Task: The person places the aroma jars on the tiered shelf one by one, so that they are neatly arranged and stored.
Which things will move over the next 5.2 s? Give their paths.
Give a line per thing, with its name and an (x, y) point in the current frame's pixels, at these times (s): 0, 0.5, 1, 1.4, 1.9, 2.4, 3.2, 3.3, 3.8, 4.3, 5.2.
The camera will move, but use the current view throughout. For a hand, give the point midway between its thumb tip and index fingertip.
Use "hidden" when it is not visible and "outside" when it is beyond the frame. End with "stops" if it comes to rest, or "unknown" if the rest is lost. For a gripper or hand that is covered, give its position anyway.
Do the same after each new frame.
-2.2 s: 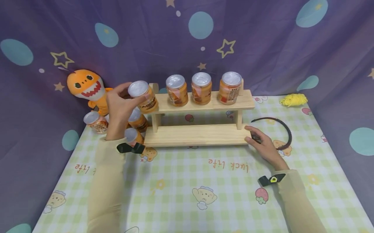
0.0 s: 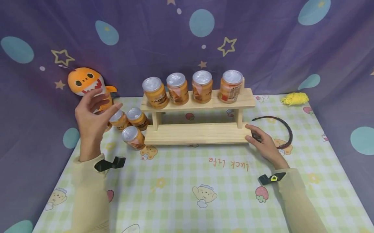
orange aroma jar with silver lid: (133, 138) (133, 138) (133, 137) (133, 138) (134, 137) (131, 135) (144, 127) (148, 126) (169, 124) (186, 124) (211, 124)
left hand: (109, 97) (116, 121) (124, 131) (127, 134) (128, 133) (124, 131) (138, 123) (143, 122) (164, 119) (182, 119) (209, 119)

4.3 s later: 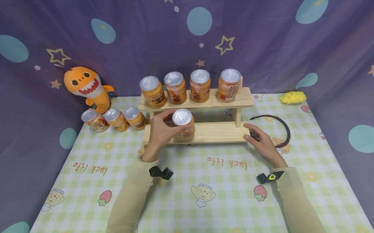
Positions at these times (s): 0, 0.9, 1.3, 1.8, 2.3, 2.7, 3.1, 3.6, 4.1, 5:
orange aroma jar with silver lid: (184, 123) (209, 124) (221, 123) (227, 122) (230, 122) stops
left hand: (180, 118) (208, 119) (220, 119) (227, 118) (230, 118) (222, 118) (190, 123) (148, 125) (119, 128) (86, 120)

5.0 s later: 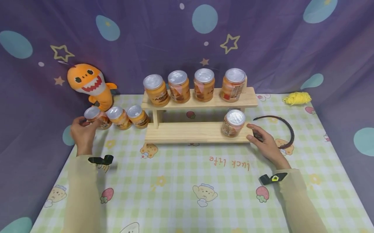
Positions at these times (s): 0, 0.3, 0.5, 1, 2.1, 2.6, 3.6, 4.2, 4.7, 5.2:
orange aroma jar with silver lid: (98, 118) (97, 117) (97, 118) (97, 119) (93, 126) (116, 126) (168, 123) (194, 124) (205, 124) (209, 124)
left hand: (89, 118) (89, 114) (90, 112) (90, 113) (86, 119) (110, 120) (165, 118) (193, 119) (205, 119) (209, 119)

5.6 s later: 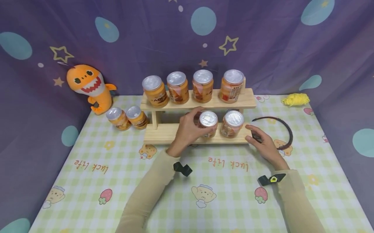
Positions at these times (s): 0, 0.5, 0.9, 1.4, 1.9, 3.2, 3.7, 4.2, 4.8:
orange aroma jar with silver lid: (118, 118) (118, 118) (118, 118) (118, 118) (118, 118) (118, 119) (114, 120) (109, 119) (120, 116)
left hand: (206, 118) (189, 115) (166, 115) (131, 115) (105, 112) (112, 112) (108, 114) (103, 112) (115, 110)

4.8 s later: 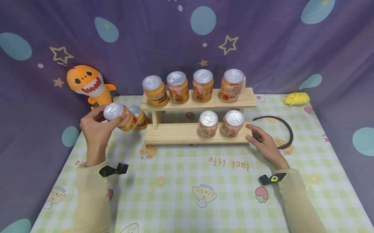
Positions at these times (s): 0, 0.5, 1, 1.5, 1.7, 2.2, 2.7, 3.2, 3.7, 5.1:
orange aroma jar with silver lid: (120, 116) (139, 117) (162, 120) (178, 124) (182, 124) stops
left hand: (115, 110) (135, 110) (158, 115) (176, 118) (180, 119) (181, 119) (165, 114) (134, 108) (124, 106) (130, 112)

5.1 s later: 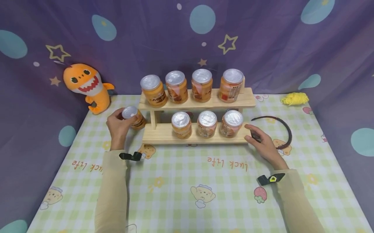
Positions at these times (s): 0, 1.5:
orange aroma jar with silver lid: (134, 118) (145, 123)
left hand: (128, 112) (139, 117)

